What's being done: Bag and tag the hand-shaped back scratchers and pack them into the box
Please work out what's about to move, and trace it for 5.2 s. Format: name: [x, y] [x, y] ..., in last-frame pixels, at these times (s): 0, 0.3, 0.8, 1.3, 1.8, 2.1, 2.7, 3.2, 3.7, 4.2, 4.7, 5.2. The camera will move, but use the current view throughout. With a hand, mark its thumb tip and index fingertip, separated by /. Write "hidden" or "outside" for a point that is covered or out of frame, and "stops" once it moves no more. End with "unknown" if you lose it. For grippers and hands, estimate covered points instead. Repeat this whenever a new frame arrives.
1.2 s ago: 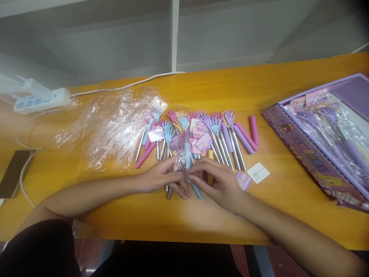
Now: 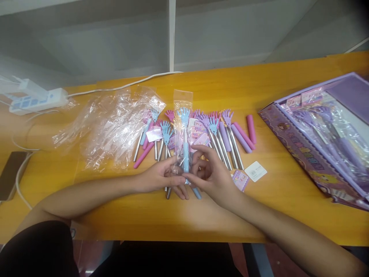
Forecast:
blue hand-shaped back scratcher with blue grip: [186, 146] [183, 147] [179, 151] [181, 151] [183, 151] [184, 154] [188, 186] [184, 184] [184, 186] [183, 193] [184, 209] [184, 215]
clear plastic bag: [183, 138] [181, 134] [177, 140] [177, 140] [180, 141] [182, 143] [187, 173] [182, 175] [182, 176] [182, 183] [183, 201] [182, 208]
pink and purple paper tag: [201, 141] [201, 141] [201, 141] [201, 141] [201, 141] [201, 141] [201, 141] [201, 141] [202, 141] [215, 152] [212, 161] [209, 168]
left hand: [189, 181]/[190, 168] [189, 186]/[189, 172] [187, 178]/[188, 175] [184, 176]/[183, 186] [184, 175]/[182, 185] [183, 179]/[183, 189] [182, 177]/[181, 180] [183, 174]/[178, 177] [183, 176]/[177, 180] [182, 185]/[178, 188] [173, 167]/[178, 165] [173, 164]/[181, 162]
right hand: [184, 175]/[191, 150] [182, 177]/[187, 151] [182, 176]/[185, 164] [186, 176]/[185, 166] [184, 180]/[196, 182] [184, 184]/[193, 188] [183, 185]/[192, 182] [210, 146]/[197, 135] [207, 144]/[202, 140] [210, 147]/[210, 142] [196, 158]/[197, 168] [192, 166]/[194, 176]

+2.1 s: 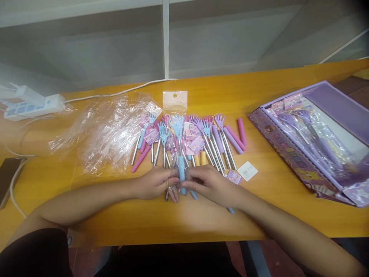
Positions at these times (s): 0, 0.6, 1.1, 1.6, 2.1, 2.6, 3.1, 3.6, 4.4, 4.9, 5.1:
blue hand-shaped back scratcher with blue grip: [180, 156] [185, 187] [181, 185] [181, 187] [181, 194] [182, 209] [182, 215] [182, 215] [183, 216] [183, 216] [182, 220]
clear plastic bag: [178, 146] [184, 174] [179, 177] [179, 178] [180, 184] [180, 202] [180, 209] [180, 209] [181, 210] [181, 210] [180, 213]
pink and purple paper tag: [197, 145] [197, 145] [197, 145] [197, 144] [209, 154] [206, 162] [204, 168] [203, 169] [204, 170] [204, 171] [202, 175]
left hand: [180, 181]/[181, 190] [179, 178]/[179, 182] [180, 176]/[175, 179] [180, 178]/[174, 181] [180, 186]/[176, 190] [170, 169]/[175, 167] [170, 167]/[178, 164] [172, 167]/[176, 167] [176, 174]/[179, 168] [176, 170]/[179, 169] [174, 166]/[176, 167]
right hand: [181, 185]/[190, 190] [180, 186]/[189, 183] [204, 149]/[192, 138] [202, 147]/[197, 142] [205, 149]/[204, 144] [191, 160]/[193, 170] [188, 168]/[190, 177] [188, 169]/[190, 178] [188, 170]/[189, 178] [188, 170]/[191, 180] [187, 177]/[190, 182]

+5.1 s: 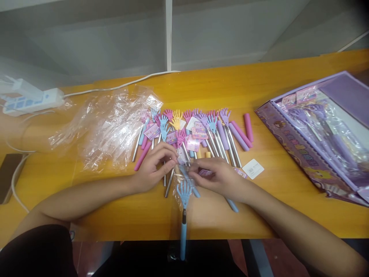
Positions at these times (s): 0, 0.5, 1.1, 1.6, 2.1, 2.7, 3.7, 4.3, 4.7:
blue hand-shaped back scratcher with blue grip: [184, 218] [188, 215] [188, 216] [187, 217] [186, 223] [187, 225] [187, 216] stops
pink and purple paper tag: [206, 172] [210, 169] [208, 170] [206, 172] [202, 178] [206, 169] [205, 144] [198, 146] [196, 152]
left hand: [176, 163]/[178, 164] [180, 171]/[182, 166] [179, 172]/[182, 166] [179, 167]/[178, 168] [172, 159]/[172, 159] [176, 171]/[185, 167] [175, 168]/[185, 156] [177, 174]/[188, 156] [175, 174]/[187, 154]
right hand: [189, 174]/[193, 179] [193, 170]/[198, 179] [190, 172]/[196, 180] [188, 177]/[191, 180] [186, 184]/[190, 186] [191, 167]/[194, 177] [204, 151]/[220, 146] [205, 152]/[212, 152] [203, 155]/[206, 151]

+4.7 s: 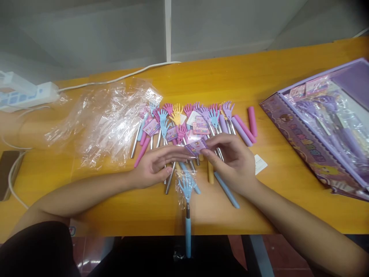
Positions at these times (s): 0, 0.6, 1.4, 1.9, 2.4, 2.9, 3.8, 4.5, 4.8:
blue hand-shaped back scratcher with blue grip: [188, 213] [188, 212] [188, 212] [187, 211] [187, 209] [189, 210] [187, 213] [181, 213] [180, 211]
clear plastic bag: [186, 207] [186, 206] [186, 206] [185, 206] [185, 203] [187, 204] [185, 206] [179, 206] [178, 203]
pink and purple paper tag: [196, 148] [191, 151] [186, 159] [187, 161] [186, 159] [187, 160] [187, 161] [188, 162] [186, 158]
left hand: [175, 171]/[187, 150] [173, 169]/[185, 148] [174, 171]/[187, 149] [173, 169]/[186, 147] [173, 170]/[185, 144] [180, 171]/[185, 142] [180, 171]/[184, 161] [179, 172]/[185, 162] [179, 167]/[183, 158]
right hand: [203, 152]/[207, 147] [200, 152]/[200, 149] [196, 160]/[190, 157] [209, 157]/[197, 152] [206, 153]/[208, 136] [196, 157]/[195, 154] [195, 166]/[182, 161] [195, 172]/[181, 170] [194, 175]/[181, 169]

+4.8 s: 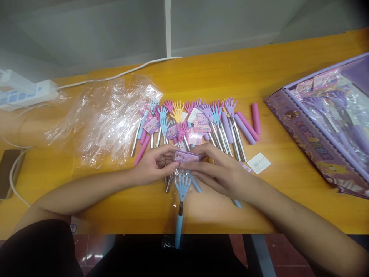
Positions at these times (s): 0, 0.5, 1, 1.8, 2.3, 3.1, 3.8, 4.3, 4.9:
blue hand-shaped back scratcher with blue grip: [180, 210] [180, 208] [181, 207] [183, 216] [183, 216] [186, 214] [186, 214] [189, 207] [192, 186]
clear plastic bag: [179, 202] [178, 201] [179, 199] [181, 210] [181, 210] [183, 208] [183, 208] [187, 201] [186, 179]
pink and purple paper tag: [187, 157] [184, 155] [183, 153] [180, 167] [179, 165] [181, 163] [181, 163] [180, 157] [160, 137]
left hand: [180, 165]/[184, 157] [179, 164]/[183, 153] [178, 162]/[182, 153] [176, 157]/[182, 165] [184, 169]/[182, 170] [184, 169]/[181, 167] [183, 169]/[181, 166] [175, 158]/[180, 158] [156, 141]/[160, 136]
right hand: [194, 174]/[182, 168] [200, 170]/[188, 168] [200, 171]/[183, 160] [186, 172]/[192, 175] [187, 172]/[190, 176] [189, 168]/[190, 172] [189, 167]/[189, 171] [217, 152]/[213, 157] [186, 178]/[186, 163]

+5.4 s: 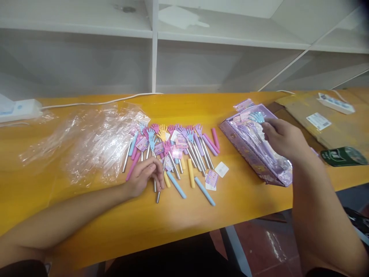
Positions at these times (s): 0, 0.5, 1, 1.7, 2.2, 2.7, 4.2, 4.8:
blue hand-shaped back scratcher with blue grip: [272, 135] [258, 145] stops
clear plastic bag: [267, 129] [256, 140] stops
pink and purple paper tag: [244, 105] [245, 119] stops
purple hand-shaped back scratcher with bare metal shaft: [193, 151] [193, 151] [192, 152] [194, 148] [192, 155] [178, 167] [159, 160] [143, 155]
purple tube grip: [199, 145] [199, 145] [199, 145] [199, 145] [199, 145] [199, 145] [191, 148] [188, 156]
left hand: [156, 165]/[160, 173] [161, 172]/[162, 182] [162, 175]/[162, 186] [163, 175]/[164, 184] [166, 179]/[168, 177] [171, 188]/[173, 181] [165, 177]/[165, 172] [155, 158]/[154, 157]
right hand: [261, 125]/[264, 133] [245, 127]/[244, 130] [188, 146]/[194, 151] [192, 148]/[196, 153] [191, 151]/[188, 157] [185, 160]/[184, 163] [202, 150]/[205, 155] [200, 144]/[203, 159]

